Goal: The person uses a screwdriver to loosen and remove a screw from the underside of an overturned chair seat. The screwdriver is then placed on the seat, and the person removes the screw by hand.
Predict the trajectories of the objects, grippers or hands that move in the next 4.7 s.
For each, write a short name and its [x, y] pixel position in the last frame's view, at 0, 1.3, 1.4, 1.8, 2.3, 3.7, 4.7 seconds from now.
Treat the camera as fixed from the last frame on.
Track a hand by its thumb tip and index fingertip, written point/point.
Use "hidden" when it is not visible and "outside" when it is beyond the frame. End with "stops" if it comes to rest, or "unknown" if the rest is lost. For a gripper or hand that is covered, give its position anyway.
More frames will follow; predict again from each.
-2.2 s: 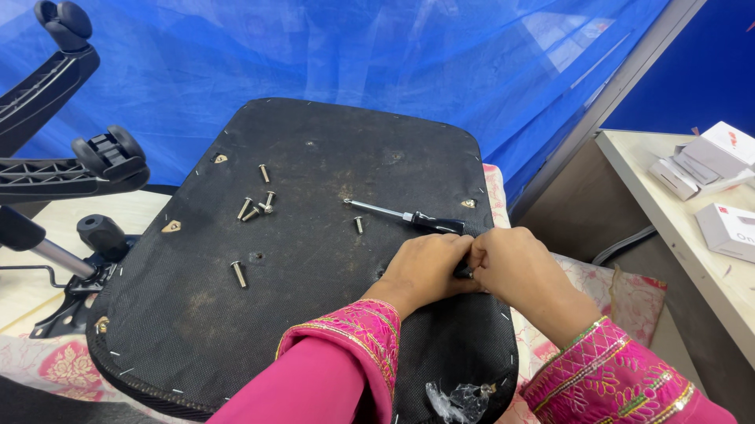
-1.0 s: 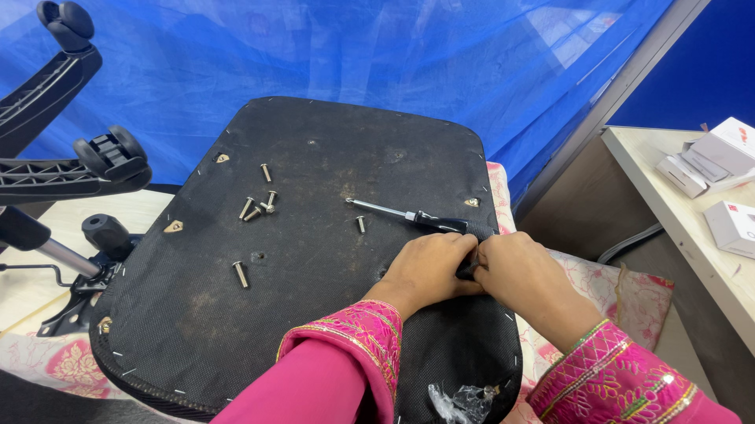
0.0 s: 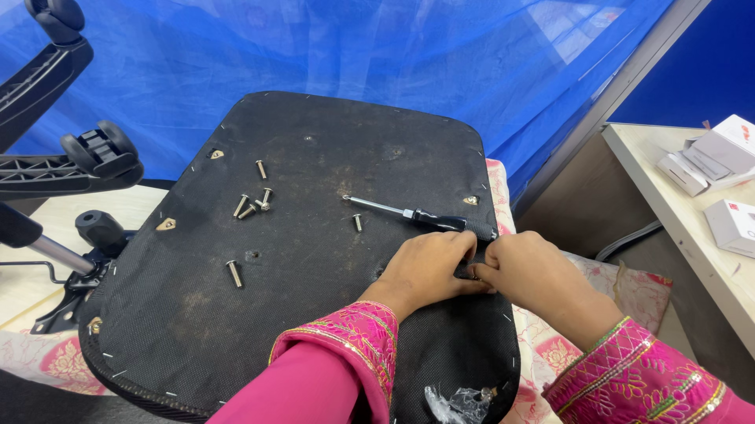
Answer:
left hand: [490, 288]/[461, 261] [488, 283]/[463, 257] [489, 284]/[464, 259] [490, 288]/[465, 251] [485, 282]/[462, 257] [488, 283]/[466, 255] [479, 275]/[465, 256]
right hand: [475, 269]/[500, 278] [479, 270]/[483, 272] [476, 278]/[477, 269] [474, 263]/[496, 280] [473, 264]/[486, 267] [478, 272]/[474, 261] [470, 262]/[481, 263]

